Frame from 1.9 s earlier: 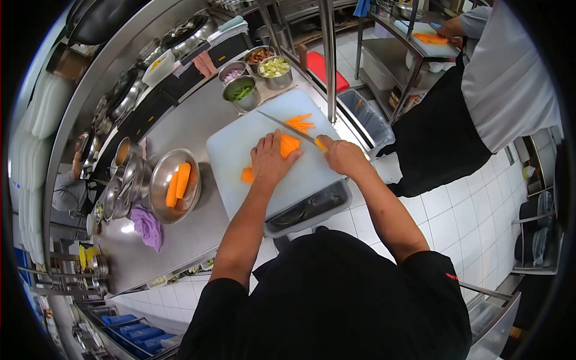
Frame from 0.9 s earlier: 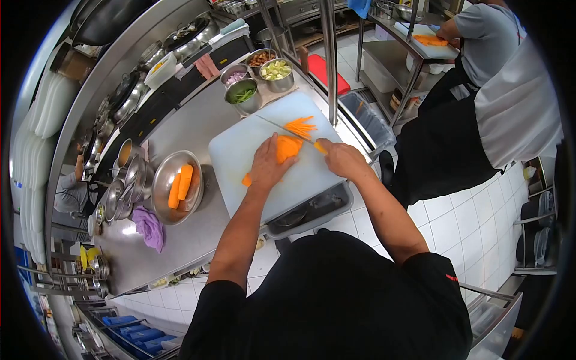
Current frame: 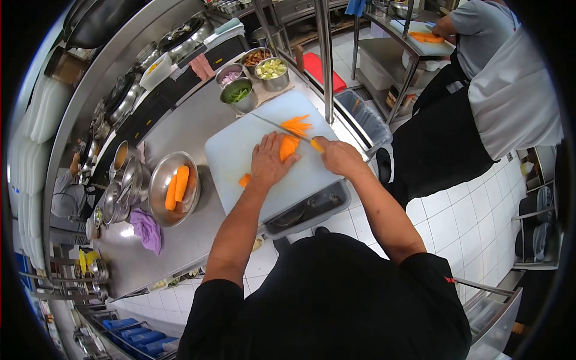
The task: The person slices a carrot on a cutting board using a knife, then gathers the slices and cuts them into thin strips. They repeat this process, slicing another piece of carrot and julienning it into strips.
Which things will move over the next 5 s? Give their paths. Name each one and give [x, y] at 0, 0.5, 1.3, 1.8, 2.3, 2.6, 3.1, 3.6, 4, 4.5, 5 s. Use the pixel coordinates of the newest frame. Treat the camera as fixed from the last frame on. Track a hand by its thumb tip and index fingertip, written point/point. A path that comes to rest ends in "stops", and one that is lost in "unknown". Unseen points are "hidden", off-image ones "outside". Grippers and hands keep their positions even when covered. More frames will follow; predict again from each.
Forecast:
chef's knife with yellow handle: [300, 137] [300, 136] [299, 138] [299, 137] [298, 137] [315, 146] [309, 142] [302, 137] [302, 139] [306, 138] [279, 185]
stack of carrot slices: [288, 148] [281, 150] [282, 149] [276, 156] stops
carrot end piece: [245, 180] [245, 180] [245, 180] [245, 180] [245, 180] [245, 180] [245, 180] [245, 180] [249, 183] [247, 195] [251, 180]
left hand: [295, 155]/[282, 133] [285, 171]/[264, 139] [289, 161]/[273, 140] [263, 159]/[259, 145] [276, 181]/[273, 183] [317, 140]/[311, 140] [347, 74]/[346, 58] [246, 178]/[237, 162] [251, 189]/[246, 177] [252, 201]/[247, 188] [254, 189]/[251, 181]
right hand: [327, 155]/[319, 138] [327, 155]/[319, 140] [326, 157]/[319, 139] [326, 156]/[318, 139] [328, 157]/[318, 141] [331, 157]/[318, 142] [331, 158]/[320, 143] [326, 157]/[321, 142] [325, 159]/[320, 142] [322, 157]/[322, 140] [299, 197]/[299, 184]

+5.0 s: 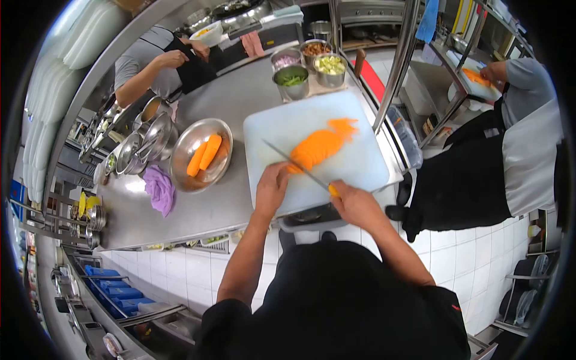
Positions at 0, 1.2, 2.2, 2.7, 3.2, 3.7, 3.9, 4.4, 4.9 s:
chef's knife with yellow handle: [317, 180] [313, 181] [305, 176] [316, 184] [311, 178] [304, 174] [311, 178] [308, 177] [302, 173]
right hand: [334, 197]/[337, 185] [325, 199]/[332, 190] [319, 193]/[326, 184] [333, 202]/[342, 195] [324, 194]/[332, 186] [321, 192]/[330, 184] [326, 198]/[336, 189] [322, 193]/[331, 185] [314, 189]/[321, 180]

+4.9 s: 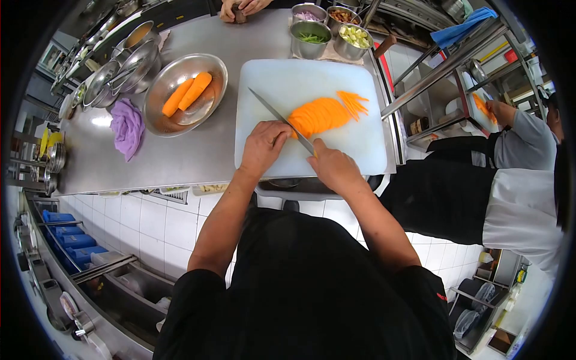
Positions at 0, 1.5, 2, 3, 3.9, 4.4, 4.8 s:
chef's knife with yellow handle: [301, 139] [313, 134] [310, 130] [322, 143] [350, 151] [355, 161] [355, 166]
carrot end piece: [292, 135] [291, 132] hidden hidden [290, 125] [288, 116] [286, 116]
left hand: [287, 134]/[287, 130] [288, 136]/[287, 130] [290, 133]/[287, 114] [298, 115]/[300, 112] [295, 138]/[290, 118] [285, 116]/[285, 106] [283, 114]/[282, 110]
right hand: [312, 160]/[320, 152] [325, 160]/[339, 152] [325, 158]/[333, 141] [333, 167]/[338, 146] [365, 172]/[365, 162] [370, 186]/[368, 177] [369, 191]/[368, 182]

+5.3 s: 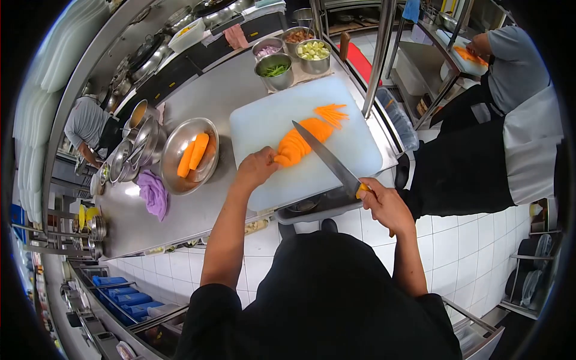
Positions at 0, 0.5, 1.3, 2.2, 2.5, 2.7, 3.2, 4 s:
chef's knife with yellow handle: [343, 175] [347, 178] [345, 174] [310, 184] [303, 181] [300, 179] [296, 180] [284, 172]
left hand: [278, 166]/[272, 158] [292, 162]/[272, 142] [274, 155]/[265, 145] [268, 167]/[267, 158] stops
right hand: [362, 194]/[362, 185] [366, 198]/[365, 188] [365, 197]/[366, 185] [329, 202]/[331, 186] [322, 203]/[324, 188] [318, 203]/[320, 187] [308, 202]/[316, 190] [296, 190]/[305, 181]

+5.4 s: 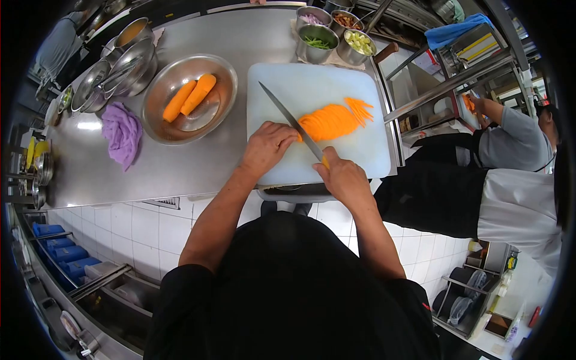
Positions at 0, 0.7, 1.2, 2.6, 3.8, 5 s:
chef's knife with yellow handle: [311, 144] [313, 148] [314, 148] [306, 145] [311, 143] [319, 156]
right hand: [317, 166]/[331, 158] [322, 170]/[335, 163] [324, 172]/[337, 165] [312, 165]/[319, 149] [316, 164]/[328, 153] [327, 180]/[340, 173]

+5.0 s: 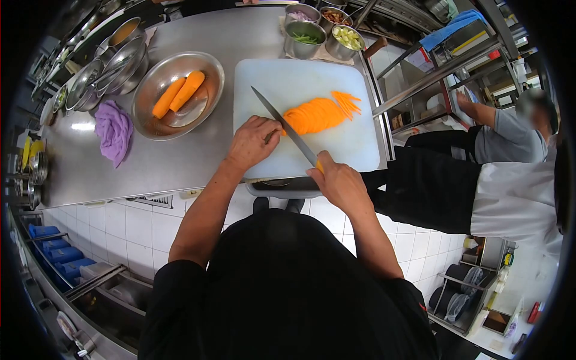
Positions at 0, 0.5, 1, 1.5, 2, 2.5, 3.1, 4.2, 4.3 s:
chef's knife with yellow handle: [304, 148] [300, 141] [295, 138] [288, 133] [282, 137] [294, 146] [297, 142] [352, 104] [352, 108]
left hand: [276, 132]/[277, 129] [277, 131]/[278, 128] [277, 131]/[277, 129] [278, 133]/[277, 129] [269, 143]/[267, 138] [364, 138]/[362, 135] [417, 118]/[416, 109] [280, 135]/[287, 119] [281, 135]/[288, 118]
right hand: [312, 172]/[325, 165] [306, 162]/[321, 154] [301, 158]/[313, 148] [292, 151]/[300, 139] [288, 156]/[295, 149] [296, 161]/[293, 159] [300, 159]/[296, 151] [351, 126]/[357, 120] [332, 132]/[338, 129]

